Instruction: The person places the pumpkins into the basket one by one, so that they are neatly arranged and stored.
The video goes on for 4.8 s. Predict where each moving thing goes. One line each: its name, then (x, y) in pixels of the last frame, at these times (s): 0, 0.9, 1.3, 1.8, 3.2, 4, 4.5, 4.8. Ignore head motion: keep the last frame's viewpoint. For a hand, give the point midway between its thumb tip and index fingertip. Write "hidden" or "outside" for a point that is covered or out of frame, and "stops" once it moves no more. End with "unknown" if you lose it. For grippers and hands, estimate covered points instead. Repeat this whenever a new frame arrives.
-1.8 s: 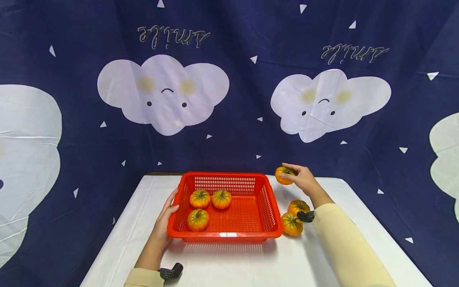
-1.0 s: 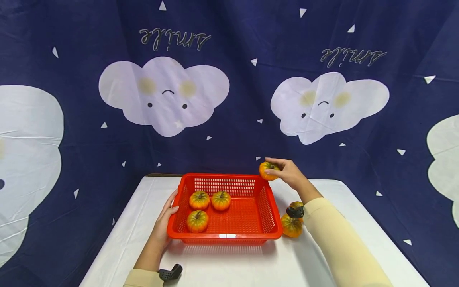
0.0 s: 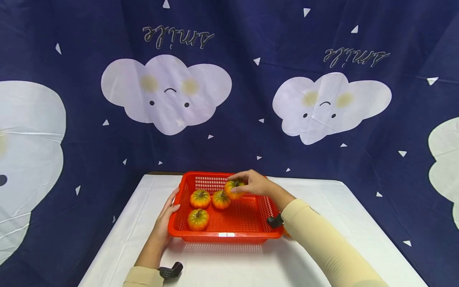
small orange pumpkin: (235, 189) (221, 210) (219, 218) (226, 219) stops
small orange pumpkin: (298, 211) (298, 211) (298, 211) (298, 211) (297, 213) (303, 207) (298, 177) (287, 167)
right hand: (231, 186) (215, 211) (213, 220) (217, 210) (295, 205) (299, 200) (294, 171) (282, 161)

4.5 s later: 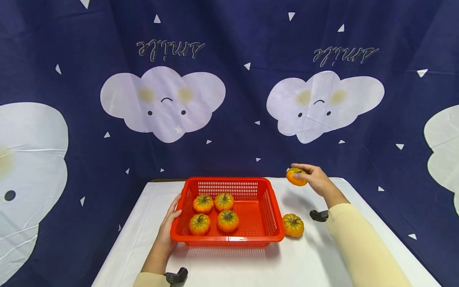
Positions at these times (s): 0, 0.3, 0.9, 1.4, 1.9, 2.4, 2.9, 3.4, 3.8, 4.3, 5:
small orange pumpkin: (297, 176) (284, 167) (264, 172) (255, 178) (249, 187) (245, 202) stops
right hand: (293, 170) (280, 161) (259, 167) (250, 173) (244, 184) (241, 200) (239, 206) (241, 190) (274, 175) (296, 211) (291, 221)

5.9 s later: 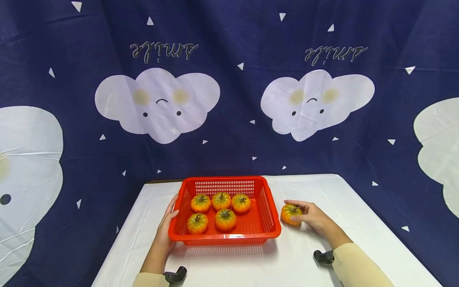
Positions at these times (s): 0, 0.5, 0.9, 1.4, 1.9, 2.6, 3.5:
small orange pumpkin: (292, 214) (294, 202) (292, 194) (287, 186) (276, 184) (258, 192) (249, 213)
right hand: (289, 211) (291, 198) (290, 190) (284, 182) (274, 181) (256, 190) (246, 213)

